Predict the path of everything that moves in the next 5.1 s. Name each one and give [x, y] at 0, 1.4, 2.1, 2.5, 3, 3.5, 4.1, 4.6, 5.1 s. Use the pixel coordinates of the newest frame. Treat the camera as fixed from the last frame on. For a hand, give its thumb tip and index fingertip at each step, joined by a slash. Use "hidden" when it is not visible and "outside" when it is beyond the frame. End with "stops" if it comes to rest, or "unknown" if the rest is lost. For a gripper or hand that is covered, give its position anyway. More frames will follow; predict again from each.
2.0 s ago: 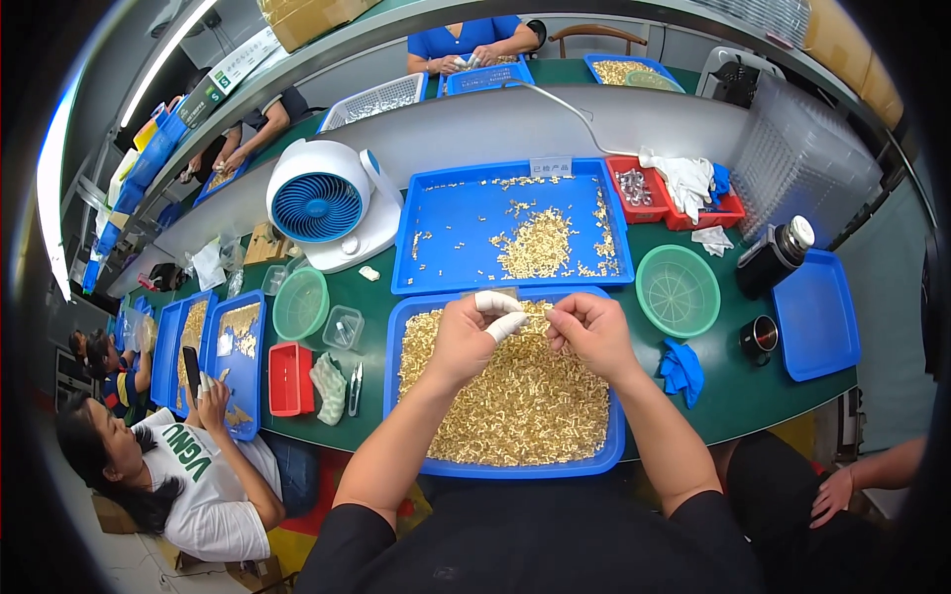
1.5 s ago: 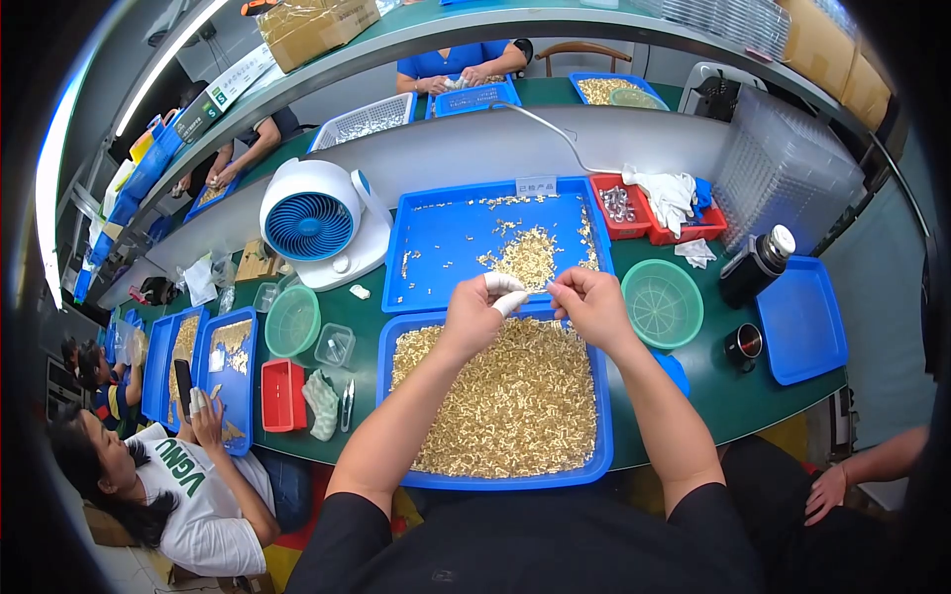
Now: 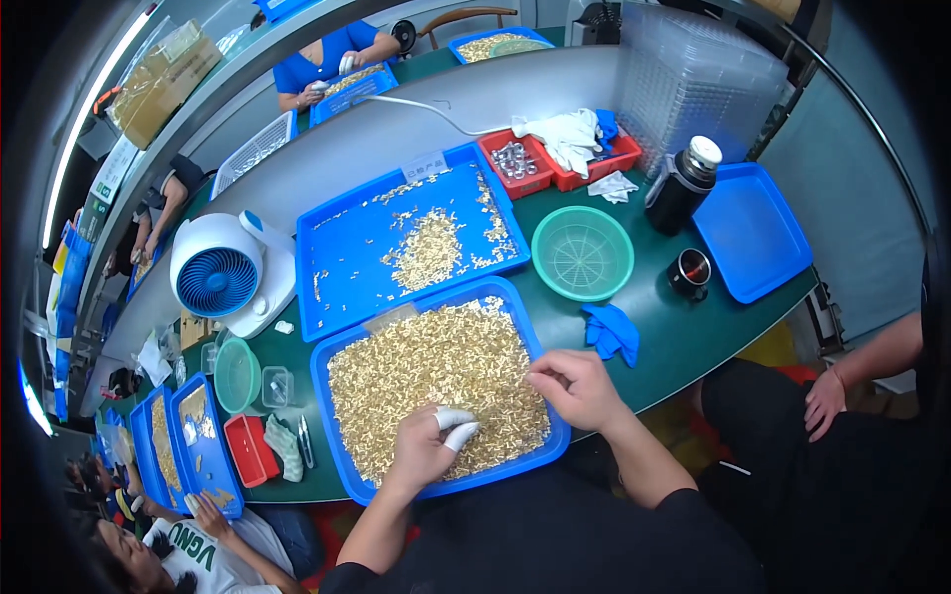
thin metal pin: [522, 380] [486, 391] [488, 392] [491, 390] [496, 398] [492, 387] stops
left hand: [475, 424]/[472, 419] [448, 405]/[446, 397] [458, 403]/[461, 395] [463, 401]/[465, 393] [481, 408]/[470, 395] [449, 416]/[443, 404] [443, 412]/[441, 410] [459, 408]/[461, 396] [460, 408]/[461, 399]
right hand: [529, 383]/[532, 380] [497, 383]/[501, 390] stops

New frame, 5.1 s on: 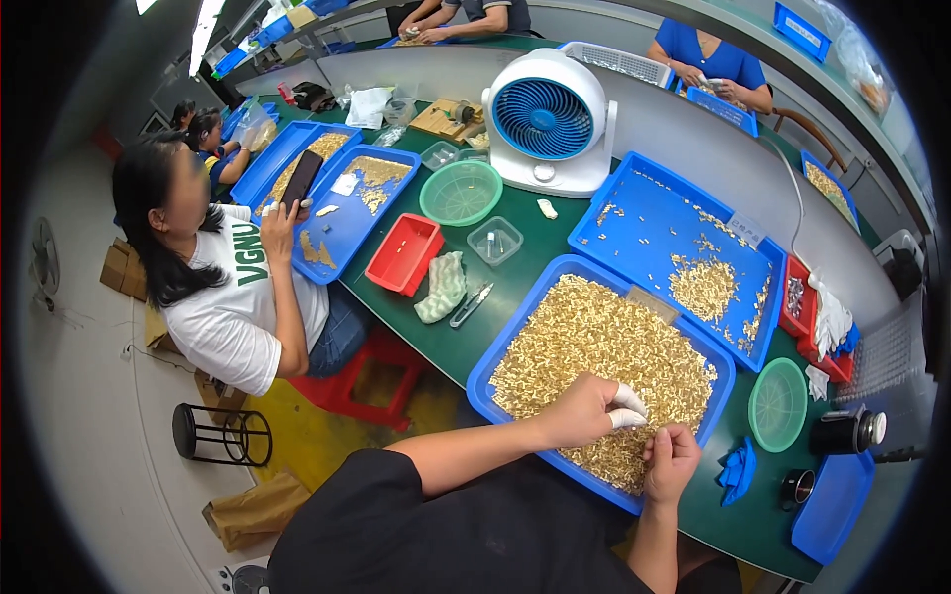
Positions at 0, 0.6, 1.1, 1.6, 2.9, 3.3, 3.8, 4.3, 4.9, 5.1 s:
left hand: [638, 417]/[643, 411] [624, 405]/[637, 379] [616, 406]/[617, 395] [624, 401]/[618, 392] [636, 421]/[634, 413] [642, 429]/[648, 402] [620, 402]/[625, 397] [635, 414]/[641, 407] [631, 418]/[633, 415] [634, 418]/[635, 413]

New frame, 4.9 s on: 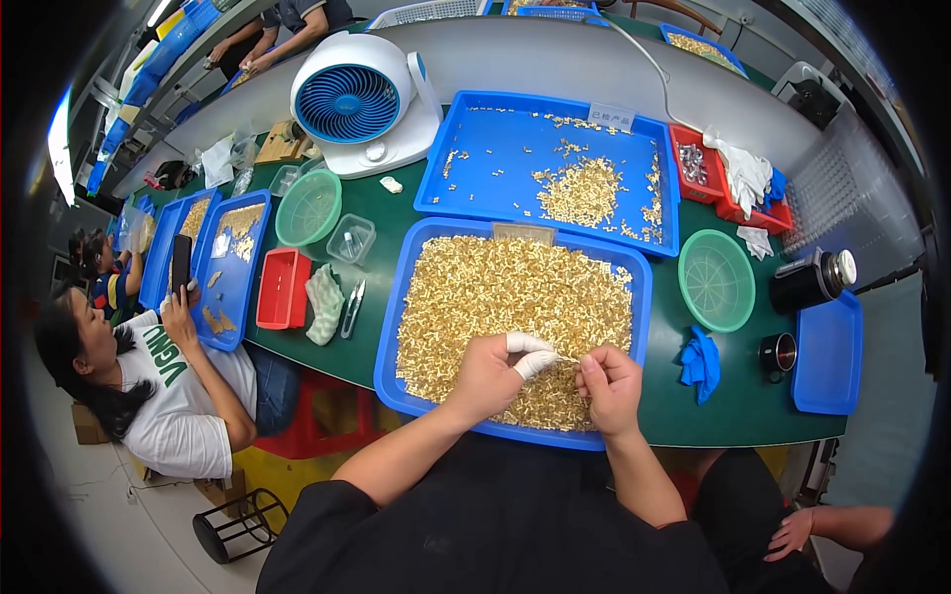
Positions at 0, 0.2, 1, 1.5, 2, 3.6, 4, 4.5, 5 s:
left hand: [548, 358]/[549, 354] [549, 357]/[550, 351] [556, 371]/[552, 360] [559, 387]/[546, 376] [551, 367]/[556, 342] [548, 366]/[551, 357] [544, 359]/[553, 355] [548, 358]/[555, 352] [555, 347]/[565, 335]
right hand: [584, 357]/[582, 368] [583, 357]/[581, 369] [576, 364]/[575, 381] [577, 365]/[577, 386] [594, 352]/[585, 370] [580, 366]/[567, 380] [582, 363]/[570, 377] [578, 368]/[569, 380] [585, 348]/[573, 362]

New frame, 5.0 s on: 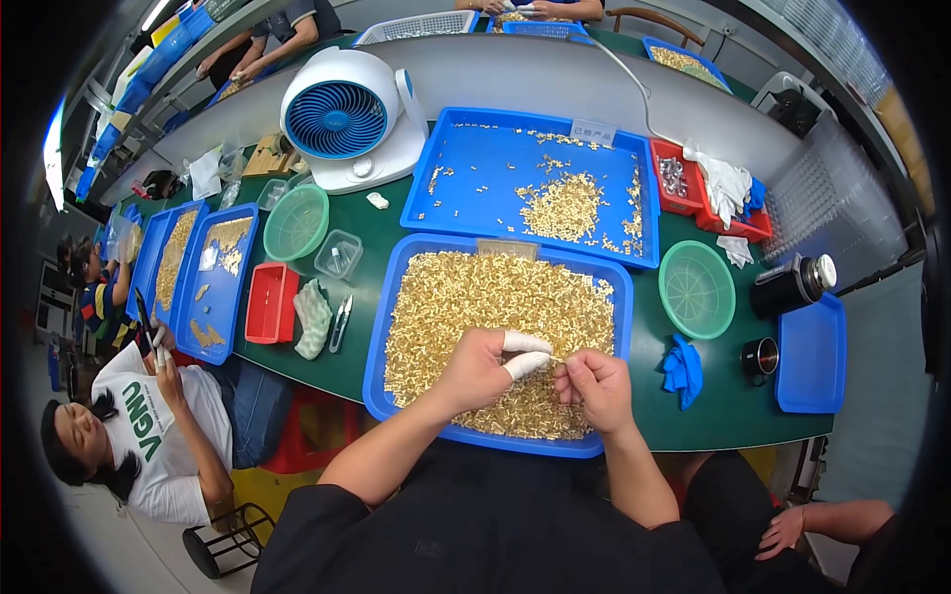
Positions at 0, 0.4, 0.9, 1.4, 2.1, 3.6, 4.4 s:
thin metal pin: [559, 359] [560, 339] [576, 287] [591, 196] [582, 193] [527, 348] [530, 357]
left hand: [539, 358]/[549, 347] [544, 341]/[554, 322] [554, 286]/[563, 280] [575, 214]/[579, 192] [553, 191]/[563, 184] [503, 350]/[504, 337] [514, 355]/[516, 353]
right hand: [569, 359]/[558, 372] [569, 338]/[556, 350] [585, 282]/[574, 301] [600, 195]/[612, 213] [600, 190]/[601, 209] [544, 345]/[533, 363] [540, 355]/[535, 370]

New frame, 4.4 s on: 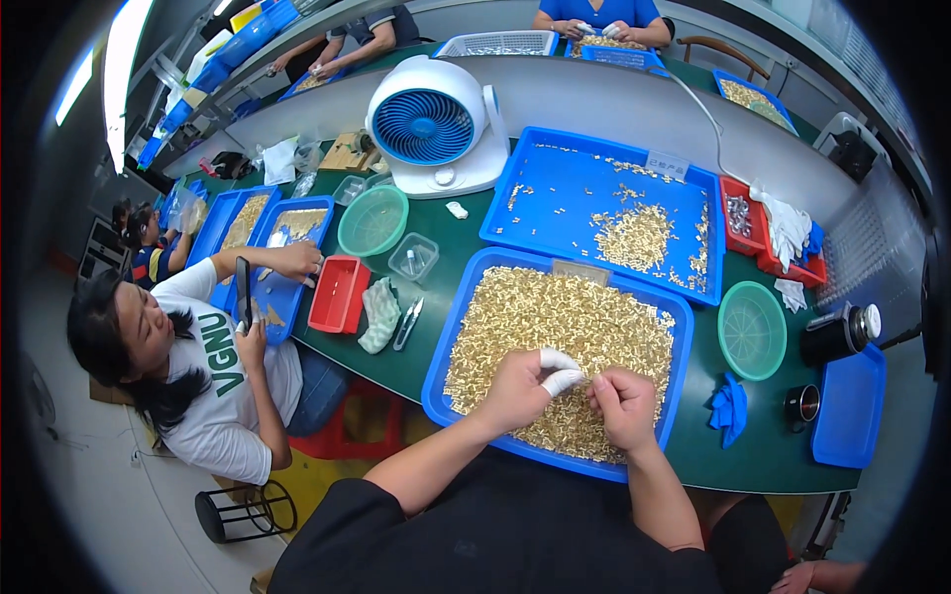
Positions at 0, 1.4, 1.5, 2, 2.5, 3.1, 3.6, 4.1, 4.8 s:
thin metal pin: [588, 379] [601, 368] [603, 368] [596, 376] [584, 387] [604, 367] [591, 373] [591, 376] [593, 385]
left hand: [573, 375]/[576, 373] [583, 366]/[584, 359] [586, 366]/[585, 362] [582, 374]/[577, 376] [589, 397]/[576, 384] [556, 375]/[553, 366] [570, 372]/[574, 362] [571, 372]/[570, 369] [587, 384]/[582, 377]
right hand: [598, 377]/[591, 391] [612, 366]/[605, 384] [614, 366]/[606, 384] [601, 374]/[593, 393] [598, 378]/[588, 399] [613, 364]/[599, 384] [602, 375]/[593, 395] stops

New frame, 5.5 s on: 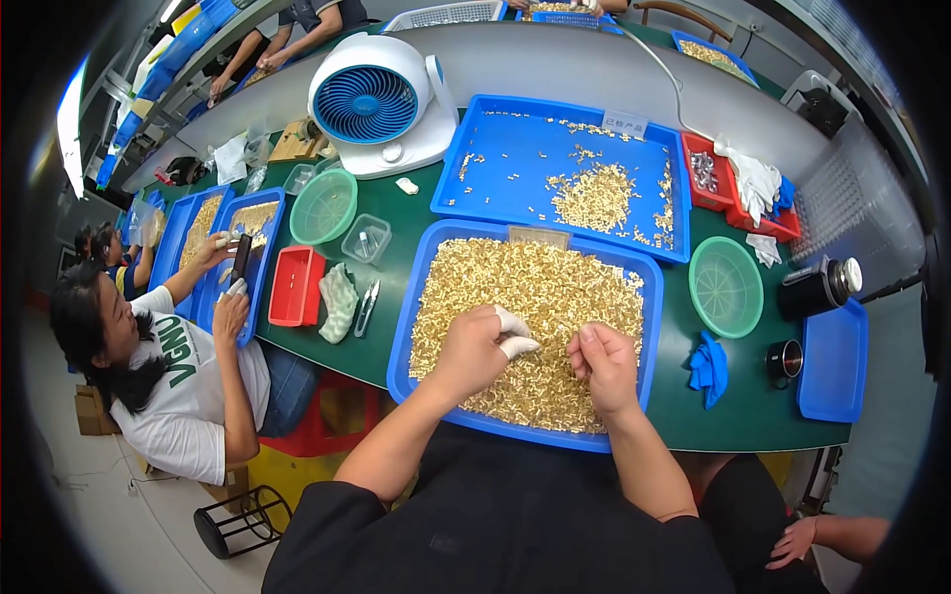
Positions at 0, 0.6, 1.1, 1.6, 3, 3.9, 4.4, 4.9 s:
thin metal pin: [569, 333] [554, 343] [564, 353] [557, 347] [560, 357] [569, 334] [609, 185] [609, 161]
left hand: [532, 343]/[527, 336] [530, 336]/[535, 329] [548, 348]/[549, 339] [535, 343]/[539, 334] [545, 361]/[549, 349] [553, 339]/[552, 331] [584, 185]/[582, 179] [579, 187]/[576, 173]
right hand: [586, 327]/[572, 348] [569, 340]/[560, 363] [572, 346]/[563, 370] [570, 343]/[563, 366] [578, 348]/[572, 370] [579, 325]/[576, 343] [619, 189]/[621, 206] [623, 149]/[640, 164]

